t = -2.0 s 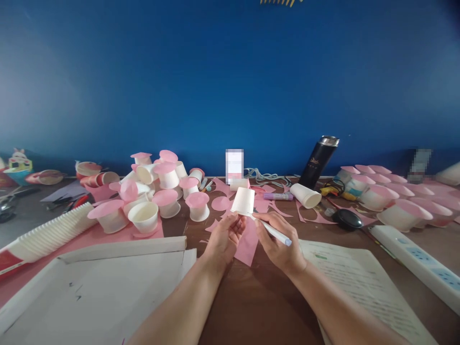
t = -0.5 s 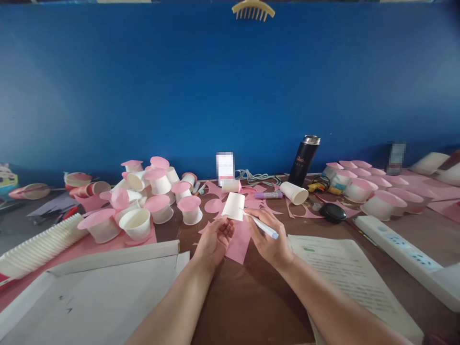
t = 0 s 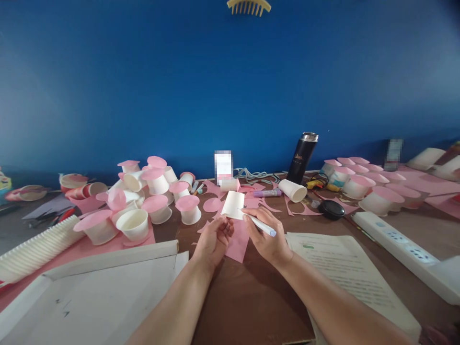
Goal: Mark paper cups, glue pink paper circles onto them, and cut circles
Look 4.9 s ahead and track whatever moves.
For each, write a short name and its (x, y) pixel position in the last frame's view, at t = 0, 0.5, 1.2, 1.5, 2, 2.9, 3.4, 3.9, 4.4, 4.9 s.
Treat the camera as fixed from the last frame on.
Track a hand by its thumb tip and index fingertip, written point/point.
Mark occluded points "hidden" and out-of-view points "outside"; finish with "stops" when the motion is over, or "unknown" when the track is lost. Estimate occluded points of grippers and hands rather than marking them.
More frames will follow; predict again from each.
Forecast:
left hand: (225, 216)/(225, 217) (225, 217)/(225, 217) (225, 217)/(225, 217) (225, 217)/(225, 217) (229, 217)/(228, 216) (237, 220)/(237, 222) stops

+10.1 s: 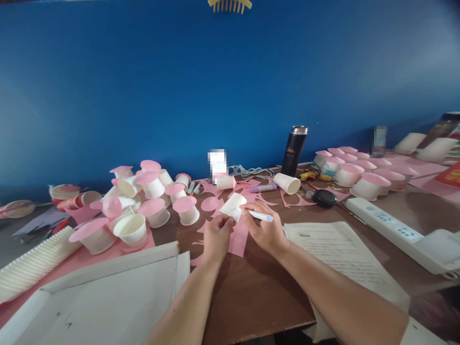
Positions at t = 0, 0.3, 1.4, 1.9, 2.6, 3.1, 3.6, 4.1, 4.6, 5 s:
left hand: (233, 218)/(235, 224) (233, 217)/(235, 223) (230, 214)/(230, 219) (225, 213)/(225, 216) (226, 214)/(226, 216) (231, 215)/(229, 217) (227, 214)/(228, 216) stops

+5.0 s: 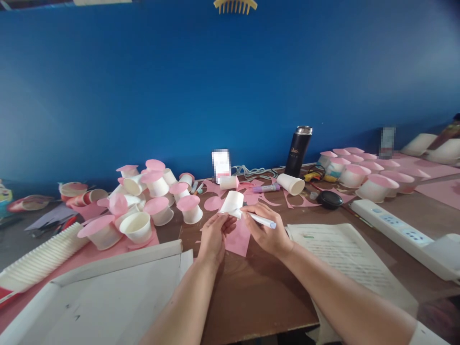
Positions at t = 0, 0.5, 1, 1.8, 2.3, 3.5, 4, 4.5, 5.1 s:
left hand: (229, 212)/(229, 215) (229, 212)/(229, 215) (231, 212)/(231, 216) (233, 212)/(232, 219) (233, 213)/(232, 218) (238, 216)/(239, 222) (237, 217)/(238, 224) (238, 217)/(239, 222) (237, 214)/(237, 219)

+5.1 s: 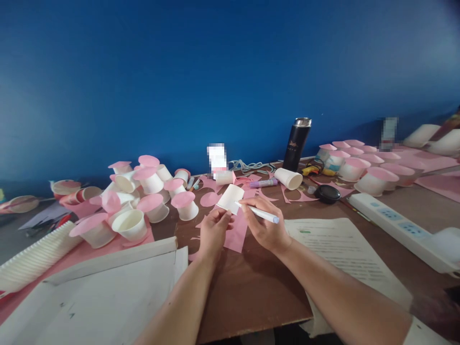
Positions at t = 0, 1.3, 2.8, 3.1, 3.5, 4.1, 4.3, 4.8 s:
white marker with lilac end: (263, 214) (255, 217) (257, 212) (257, 211) (254, 216) (263, 206) (261, 209) (258, 209)

